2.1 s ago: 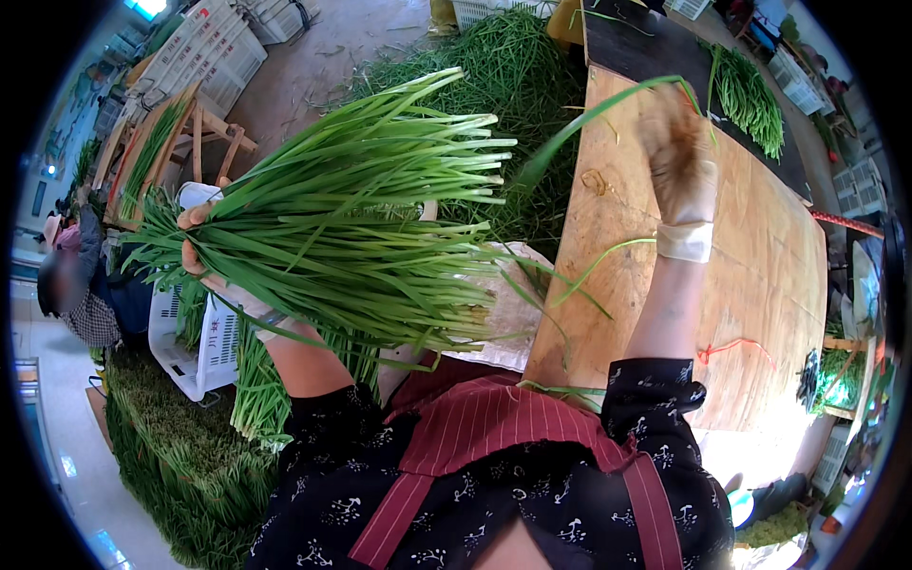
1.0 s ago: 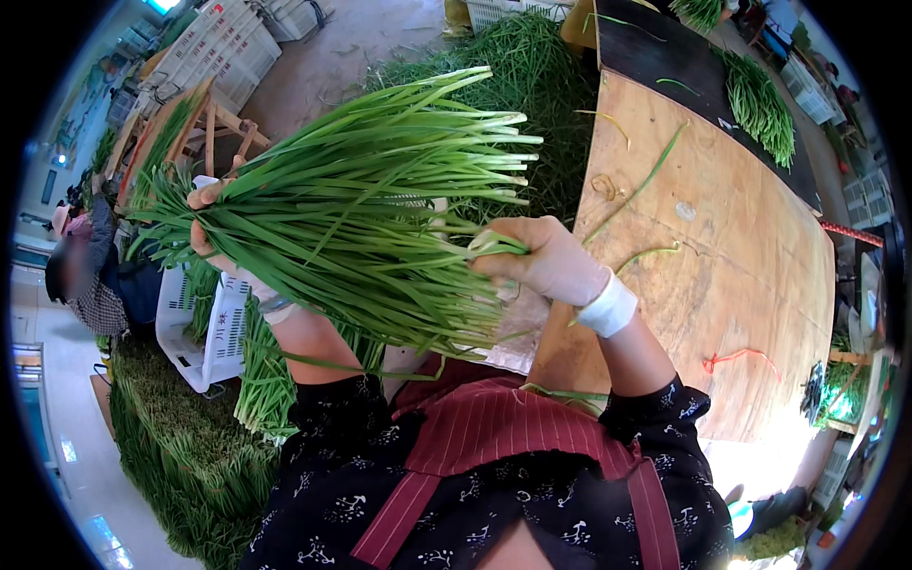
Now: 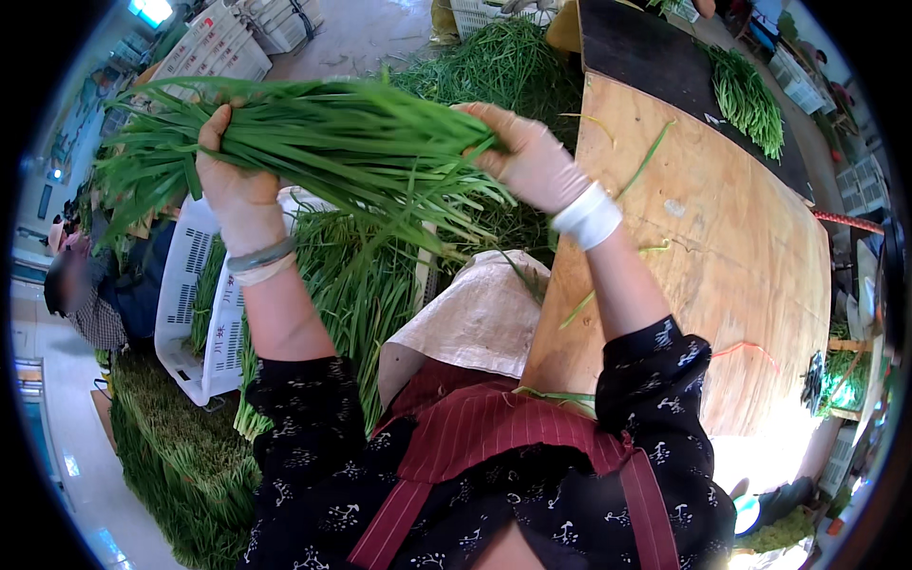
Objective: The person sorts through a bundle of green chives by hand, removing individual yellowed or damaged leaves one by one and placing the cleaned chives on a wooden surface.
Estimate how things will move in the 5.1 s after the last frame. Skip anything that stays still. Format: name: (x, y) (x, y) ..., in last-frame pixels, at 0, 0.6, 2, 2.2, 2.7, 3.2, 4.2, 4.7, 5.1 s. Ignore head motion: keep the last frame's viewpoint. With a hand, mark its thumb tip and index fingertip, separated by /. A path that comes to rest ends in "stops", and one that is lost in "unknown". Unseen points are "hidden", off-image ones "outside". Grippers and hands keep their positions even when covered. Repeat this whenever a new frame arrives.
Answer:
bundle of green chives: (314, 145) (368, 202) (370, 165) (372, 163) (338, 156) (333, 182) (343, 171) (342, 179) (325, 187)
left hand: (220, 112)/(226, 95) (258, 188)/(272, 171) (246, 133)/(253, 109) (255, 125)/(265, 103) (214, 150)/(224, 132) (207, 175)/(216, 149) (210, 176)/(220, 149) (214, 179)/(214, 158) (188, 211)/(183, 195)
right hand: (470, 153)/(460, 108) (587, 142)/(579, 132) (496, 188)/(481, 167) (509, 194)/(501, 181) (607, 167)/(615, 146) (596, 150)/(592, 161) (475, 146)/(463, 139) (477, 212)/(465, 179) (609, 237)/(600, 235)

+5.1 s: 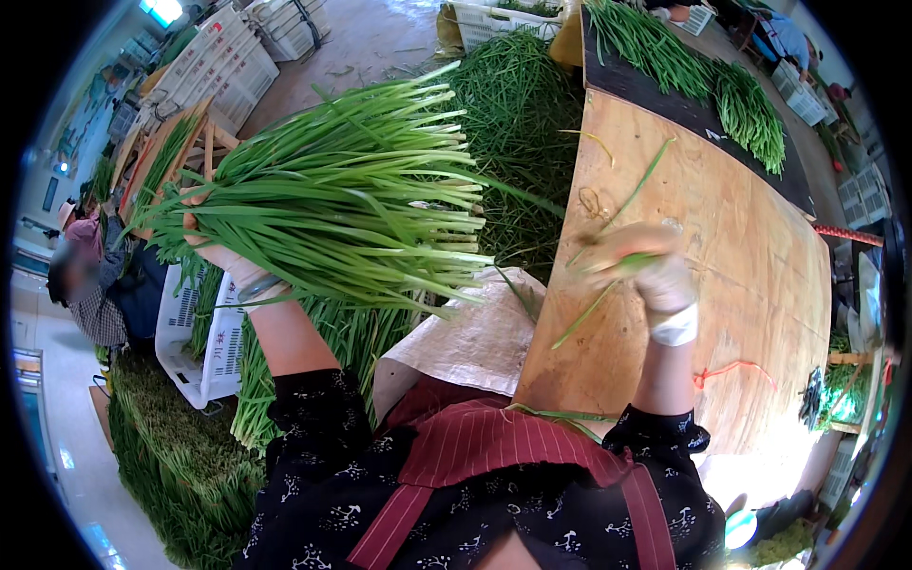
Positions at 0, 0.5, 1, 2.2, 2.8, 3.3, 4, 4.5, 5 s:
bundle of green chives: (325, 199) (329, 201) (325, 210) (344, 225) (343, 239) (330, 228) (326, 236) stops
left hand: (188, 220)/(183, 203) (200, 209)/(197, 188) (189, 219)/(183, 204) (188, 227)/(177, 211) (199, 226)/(198, 223) (195, 225)/(193, 220) (182, 242)/(183, 235) stops
right hand: (608, 263)/(599, 259) (410, 254)/(411, 228) (647, 198)/(633, 194) (466, 209)/(454, 202) (663, 156)/(651, 168) (471, 253)/(473, 238) (492, 213)/(493, 205) (454, 258)/(457, 237) (438, 249)/(437, 226)

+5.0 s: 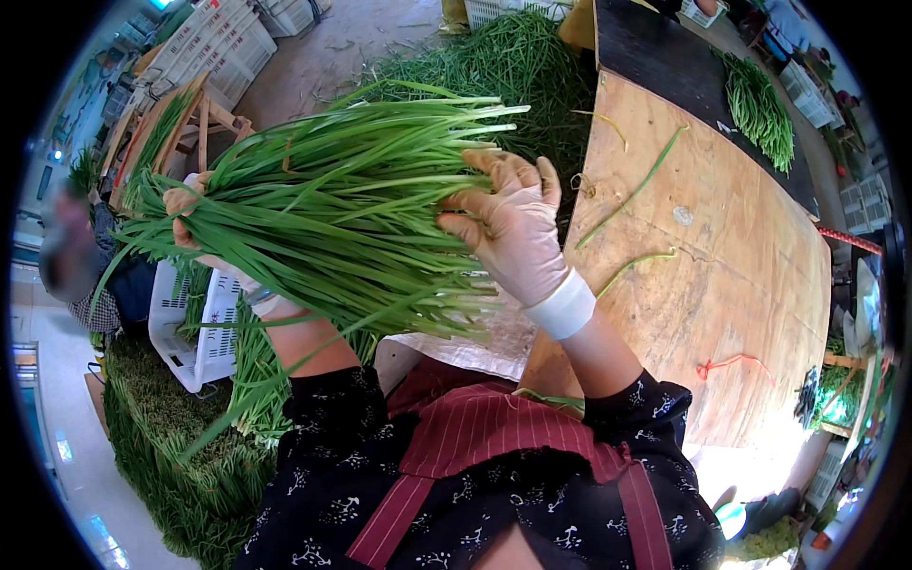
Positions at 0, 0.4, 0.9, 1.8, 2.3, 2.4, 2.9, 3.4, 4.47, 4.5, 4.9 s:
bundle of green chives: (325, 214) (328, 212) (337, 226) (336, 211) (316, 198) (299, 196) (335, 63) (529, 71) (437, 179) (441, 182) (427, 198)
left hand: (177, 220)/(181, 212) (180, 213)/(181, 209) (211, 186)/(211, 166) (211, 182)/(208, 162) (158, 182)/(156, 164) (160, 177)/(161, 159) (305, 6)/outside (588, 22)/outside (280, 158)/(289, 133) (284, 161)/(294, 135) (276, 189)/(286, 166)
right hand: (448, 227)/(449, 203) (527, 208)/(527, 201) (390, 157)/(364, 154) (554, 115)/(546, 93) (644, 174)/(658, 178) (681, 203)/(717, 210) (468, 180)/(552, 53) (487, 147)/(479, 76) (589, 120)/(598, 105) (589, 116)/(593, 106) (662, 108)/(646, 109)

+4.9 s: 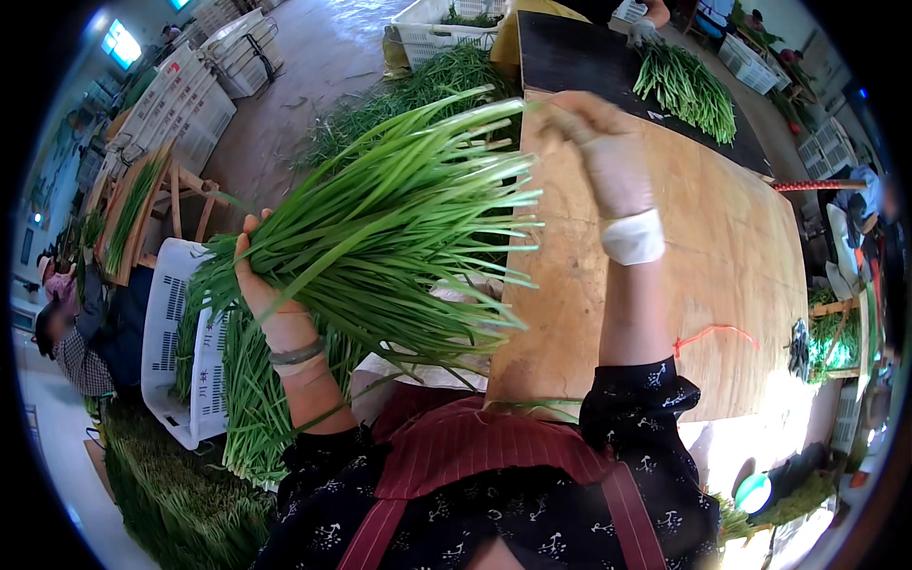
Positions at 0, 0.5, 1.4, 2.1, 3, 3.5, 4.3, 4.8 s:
bundle of green chives: (373, 235) (362, 247) (335, 264) (336, 248) (331, 258) (329, 265) (322, 272) (314, 273)
left hand: (242, 242)/(248, 221) (242, 255)/(247, 237) (221, 270)/(226, 248) (214, 276)/(218, 250) (211, 278)/(214, 263) (204, 285)/(205, 270) (199, 296)/(196, 277) (193, 294)/(193, 280)
right hand: (551, 107)/(538, 112) (459, 204)/(449, 173) (426, 225)/(416, 223) (744, 117)/(734, 113) (398, 191)/(396, 167) (476, 162)/(482, 165) (472, 133)/(460, 128) (500, 138)/(503, 134)

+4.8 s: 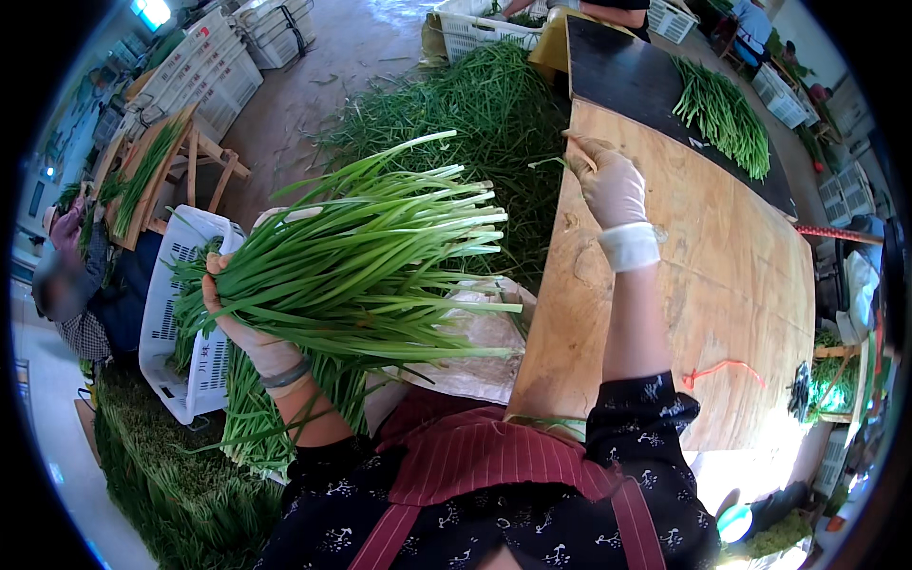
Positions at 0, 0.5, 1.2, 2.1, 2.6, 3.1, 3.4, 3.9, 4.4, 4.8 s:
left hand: (209, 278)/(210, 264) (216, 275)/(217, 260) (223, 272)/(227, 256) (221, 274)/(223, 259) (215, 278)/(216, 264) (216, 275)/(220, 260) (219, 267)/(225, 252) (218, 257)/(226, 235) (227, 258)/(234, 239) (215, 269)/(222, 247)
right hand: (554, 153)/(555, 148) (530, 128)/(519, 130) (455, 223)/(444, 207) (464, 230)/(470, 209) (624, 170)/(624, 153) (463, 233)/(459, 217) (430, 269)/(445, 260) (365, 279)/(369, 270) (760, 107)/(732, 107) (479, 229)/(470, 214)

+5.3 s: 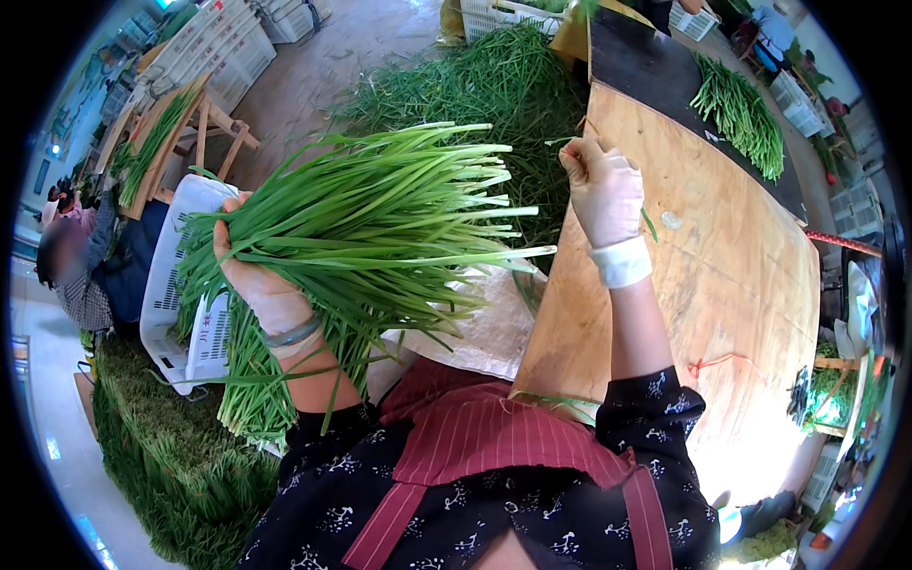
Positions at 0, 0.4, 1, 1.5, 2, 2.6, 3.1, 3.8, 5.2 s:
bundle of green chives: (349, 231) (356, 230) (328, 229) (377, 170) (435, 165) (389, 146) (310, 236) (331, 242) (413, 195)
thin arched green chive leaf: (644, 217) (644, 217) (581, 190) hidden hidden hidden hidden hidden hidden
left hand: (221, 228)/(229, 203) (212, 226)/(220, 206) (196, 236)/(203, 212) (217, 155)/(232, 127) (278, 130)/(301, 102) (250, 95)/(260, 73) (190, 207)/(197, 183) (232, 224)/(229, 195) (322, 188)/(296, 164)
right hand: (567, 155)/(570, 152) (489, 180)/(479, 168) (528, 181)/(536, 154) (577, 260)/(577, 178) (619, 250)/(638, 151) (571, 218)/(603, 152) (562, 236)/(594, 204) (566, 247)/(583, 217) (667, 159)/(680, 145)

